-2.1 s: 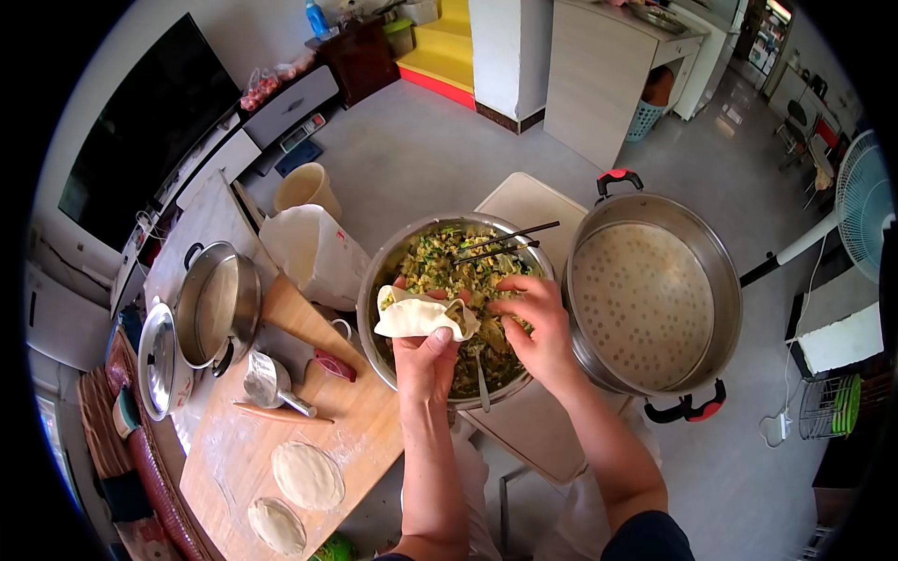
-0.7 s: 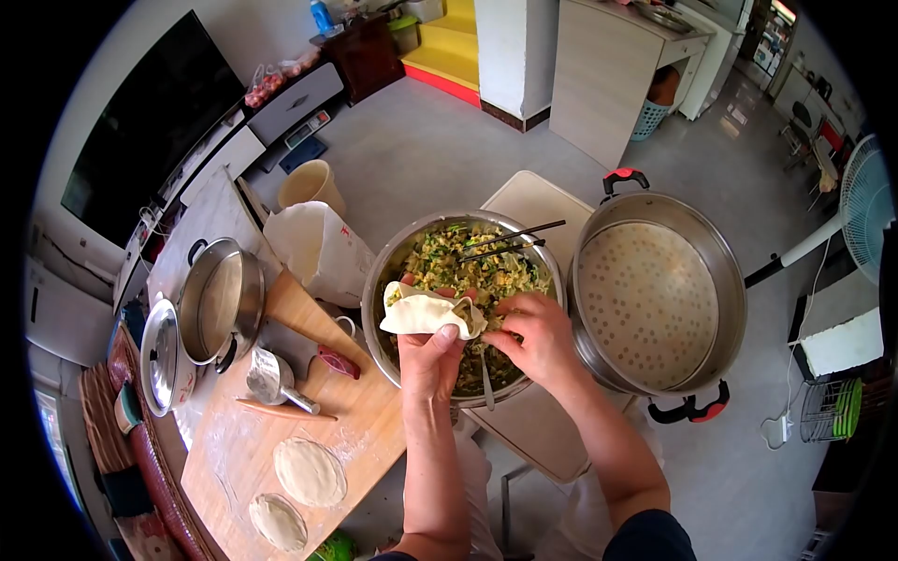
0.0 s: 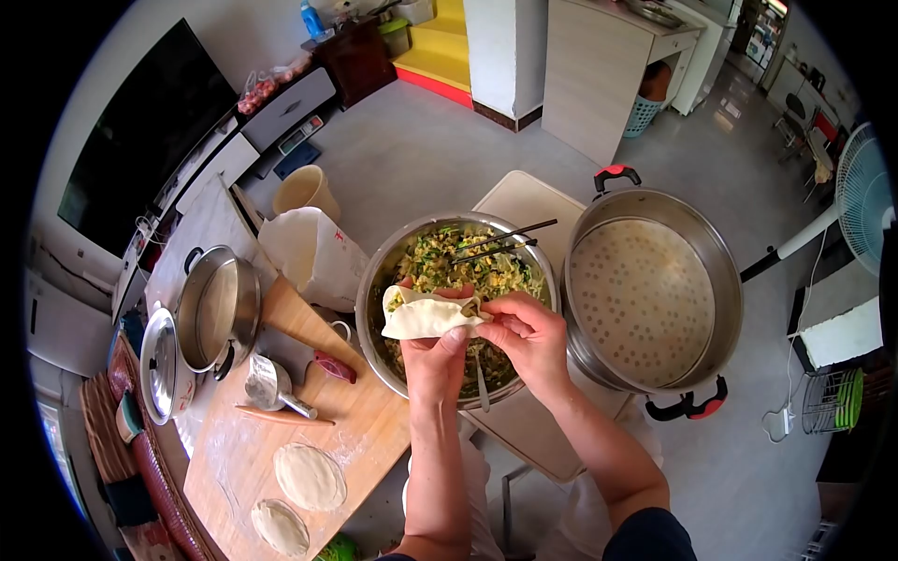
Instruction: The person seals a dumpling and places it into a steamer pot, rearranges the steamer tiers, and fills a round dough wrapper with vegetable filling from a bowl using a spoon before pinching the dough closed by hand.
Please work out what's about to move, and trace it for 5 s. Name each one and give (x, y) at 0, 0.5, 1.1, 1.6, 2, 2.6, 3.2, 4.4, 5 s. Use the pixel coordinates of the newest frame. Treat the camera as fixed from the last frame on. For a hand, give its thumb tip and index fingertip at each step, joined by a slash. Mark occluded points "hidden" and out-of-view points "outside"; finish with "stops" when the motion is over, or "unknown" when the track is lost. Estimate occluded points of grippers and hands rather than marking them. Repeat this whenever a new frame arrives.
left hand: (461, 331)/(411, 279) (463, 337)/(415, 278) (465, 341)/(415, 277) (463, 338)/(411, 279) (467, 342)/(416, 278) (472, 339)/(414, 279) (478, 335)/(417, 279) (486, 339)/(426, 280) (464, 338)/(410, 280)

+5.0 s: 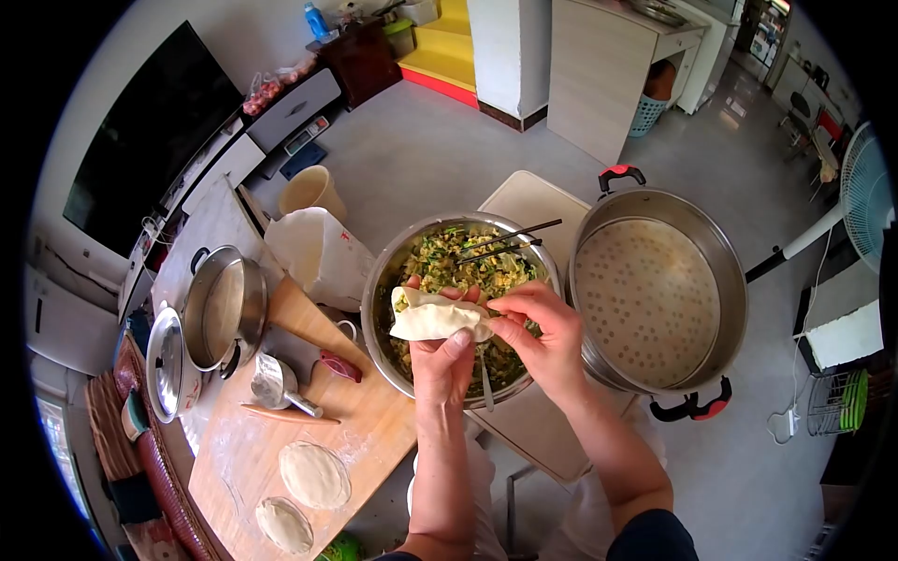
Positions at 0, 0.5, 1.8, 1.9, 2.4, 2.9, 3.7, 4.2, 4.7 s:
filled crescent dumpling: (439, 317) (452, 319) (476, 325) (477, 326) (476, 330) (477, 331) (481, 327) (441, 314) (452, 316)
left hand: (467, 337)/(415, 280) (484, 343)/(434, 279) (509, 359)/(485, 294) (493, 353)/(481, 294) (494, 346)/(484, 305) (498, 346)/(488, 310) (496, 341)/(486, 306) (432, 321)/(421, 290) (449, 324)/(435, 290)

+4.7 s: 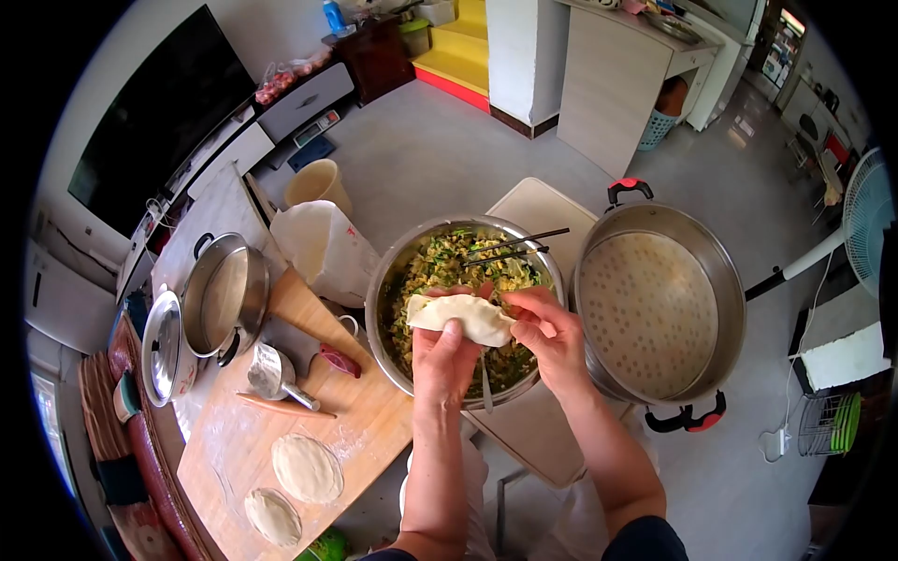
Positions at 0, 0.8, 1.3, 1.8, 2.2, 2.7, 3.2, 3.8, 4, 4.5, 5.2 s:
filled crescent dumpling: (460, 317) (496, 340) (501, 338) (502, 335) (502, 341) (500, 341) (501, 340) (462, 398) (402, 447) (266, 523) (298, 510)
left hand: (458, 324)/(444, 290) (450, 353)/(459, 318) (464, 335)/(457, 322) (469, 352)/(463, 328) (465, 350)/(462, 334) (464, 342)/(460, 328) (466, 342)/(460, 331) (429, 394)/(415, 382) (367, 442)/(350, 423) (267, 538)/(266, 461) (303, 519)/(295, 485)
right hand: (510, 330)/(508, 294) (504, 368)/(497, 312) (499, 365)/(495, 313) (500, 361)/(498, 306) (498, 367)/(492, 316) (498, 365)/(493, 314) (497, 365)/(493, 313) (464, 424)/(453, 361) (409, 482)/(393, 409) (224, 529)/(245, 489) (291, 499)/(289, 488)

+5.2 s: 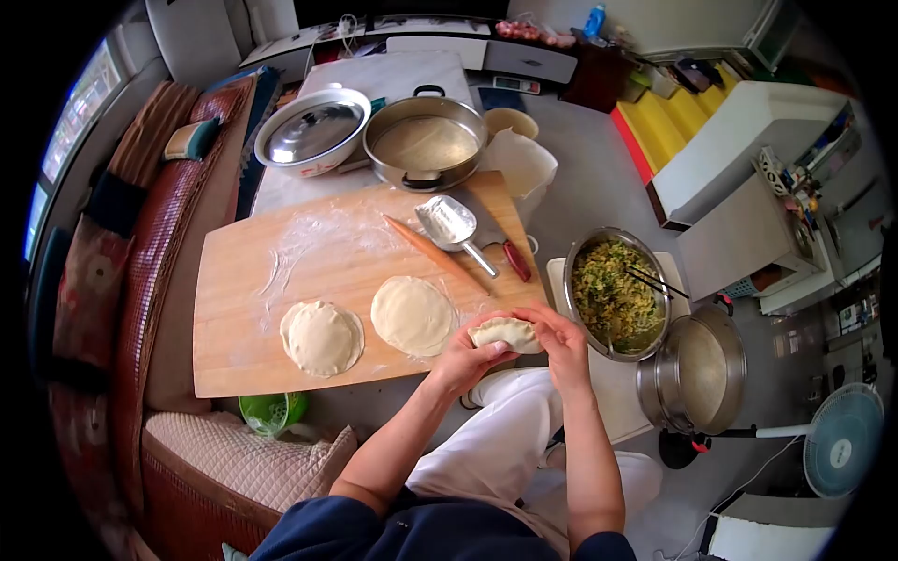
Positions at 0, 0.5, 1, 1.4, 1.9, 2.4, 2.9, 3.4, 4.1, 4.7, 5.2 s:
filled crescent dumpling: (505, 334) (360, 253) (281, 264) (290, 268) (281, 264) (291, 258) (581, 290) (706, 296) (660, 291) stops
left hand: (503, 344)/(508, 315) (359, 260)/(352, 243) (274, 262)/(265, 255) (294, 278)/(289, 261) (279, 257)/(274, 254) (279, 246)/(293, 244) (599, 265)/(596, 280) (739, 257)/(719, 259) (643, 271)/(659, 266) (653, 279)/(662, 268) (663, 288)/(667, 276)
right hand: (538, 318)/(526, 311) (498, 315)/(497, 298) (509, 321)/(505, 312) (504, 321)/(500, 313) (510, 319)/(506, 309) (494, 316)/(489, 307) (634, 288)/(597, 274) (711, 313)/(701, 298) (690, 316)/(686, 298) (681, 303)/(678, 293) (679, 304)/(676, 298)

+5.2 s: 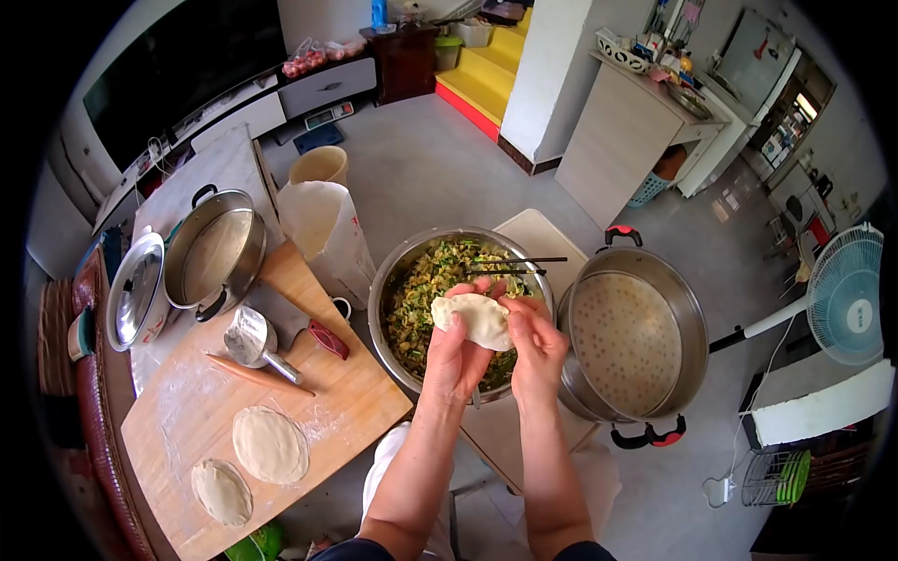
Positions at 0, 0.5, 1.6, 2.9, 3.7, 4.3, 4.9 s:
filled crescent dumpling: (473, 318) (475, 322) (492, 339) (555, 328) (641, 293) (639, 288) (642, 298)
left hand: (458, 319)/(469, 287) (469, 321)/(476, 280) (494, 341)/(496, 288) (518, 339)/(495, 274) (469, 298)/(462, 277) (464, 300)/(459, 279) (265, 403)/(260, 388)
right hand: (513, 316)/(506, 306) (501, 311)/(501, 298) (479, 317)/(474, 309) (572, 327)/(559, 309) (639, 302)/(648, 283) (643, 295)/(649, 281) (641, 296)/(640, 275)

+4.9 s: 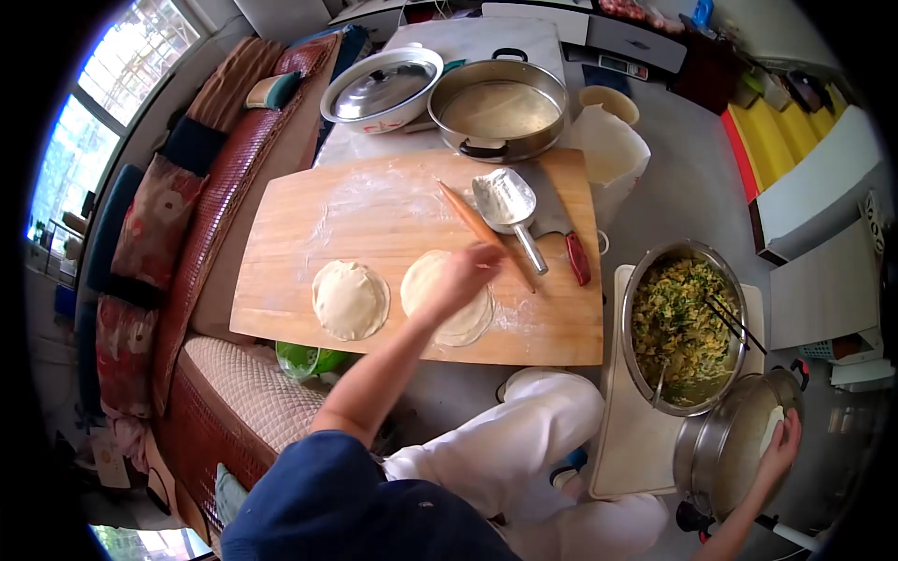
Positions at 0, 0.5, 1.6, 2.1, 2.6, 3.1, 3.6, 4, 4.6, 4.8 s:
round dough wrapper: (446, 297) (451, 297) (475, 329) (591, 293) (653, 301) (638, 292) (641, 286) (643, 286) (650, 290) (667, 304)
metal spoon: (661, 379) (661, 379) (661, 379) (661, 379) (660, 384) (700, 355) (689, 350) (683, 352) (718, 335) (727, 330)
left hand: (499, 269)/(504, 253) (429, 278)/(428, 270) (482, 303)/(487, 294) (574, 273)/(611, 267) (649, 268)/(676, 271) (616, 254)/(647, 262) (617, 251)/(651, 258) (620, 250)/(651, 257) (628, 253)/(664, 261) (646, 262)/(684, 273)
right hand: (782, 425)/(793, 411) (650, 398)/(654, 379) (521, 314)/(493, 305) (603, 327)/(625, 283) (665, 391)/(662, 376) (710, 360)/(707, 357) (700, 348)/(697, 342) (701, 357)/(693, 351) (740, 353)/(732, 343) (752, 350)/(742, 338)

